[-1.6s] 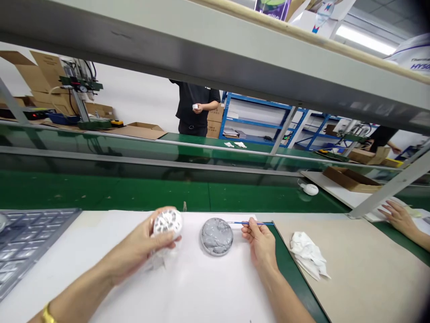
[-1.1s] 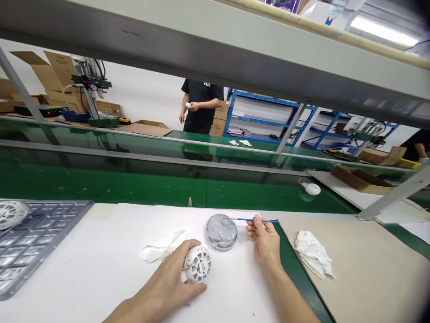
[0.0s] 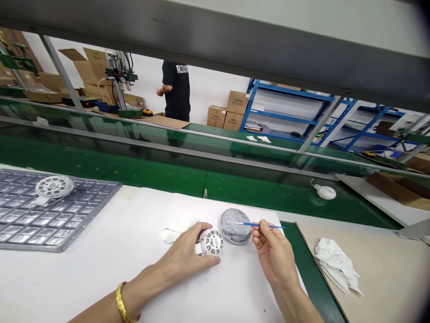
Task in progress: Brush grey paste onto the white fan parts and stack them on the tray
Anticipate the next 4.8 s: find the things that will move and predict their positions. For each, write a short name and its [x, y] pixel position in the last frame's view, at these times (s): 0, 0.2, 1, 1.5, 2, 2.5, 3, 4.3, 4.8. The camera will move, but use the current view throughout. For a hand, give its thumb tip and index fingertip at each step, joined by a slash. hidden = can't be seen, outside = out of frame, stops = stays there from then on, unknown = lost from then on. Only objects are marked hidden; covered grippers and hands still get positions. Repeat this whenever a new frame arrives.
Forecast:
white round fan part: [212, 242] [210, 241] [208, 241] [207, 241] [206, 240] [206, 241] [206, 241] [146, 212] [45, 205]
thin blue brush: [258, 224] [251, 229] [247, 233] [249, 233] [250, 235] [250, 233] [248, 233] hidden hidden
left hand: [216, 260]/[214, 233] [216, 258]/[214, 232] [214, 256]/[212, 232] [213, 256]/[212, 232] [212, 256]/[211, 232] [212, 256]/[210, 232] [211, 257]/[210, 232] [167, 223]/[160, 202] [77, 204]/[61, 204]
right hand: [262, 221]/[260, 223] [256, 225]/[254, 228] [251, 231]/[249, 230] stops

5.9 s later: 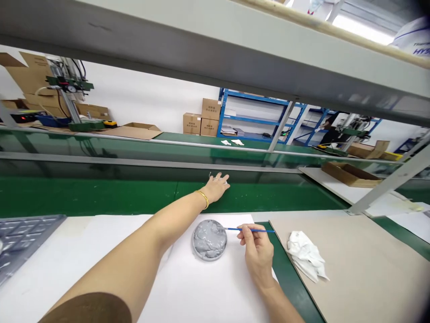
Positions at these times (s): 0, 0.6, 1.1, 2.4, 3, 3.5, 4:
white round fan part: [211, 183] [203, 177] [163, 268] [182, 305] [176, 296] [166, 287] [165, 287]
thin blue brush: [250, 230] [247, 231] [242, 229] [245, 230] [242, 229] [223, 253] [222, 256]
left hand: [224, 193]/[230, 187] [206, 182]/[205, 171] [175, 281]/[176, 236] outside/[195, 283] [188, 322]/[189, 272] [185, 309]/[184, 263] [182, 309]/[182, 264]
right hand: [246, 228]/[244, 228] [244, 229]/[240, 231] [243, 223]/[243, 227] [240, 223]/[241, 227] [244, 224]/[244, 229] [228, 244]/[229, 253] [225, 247]/[227, 258]

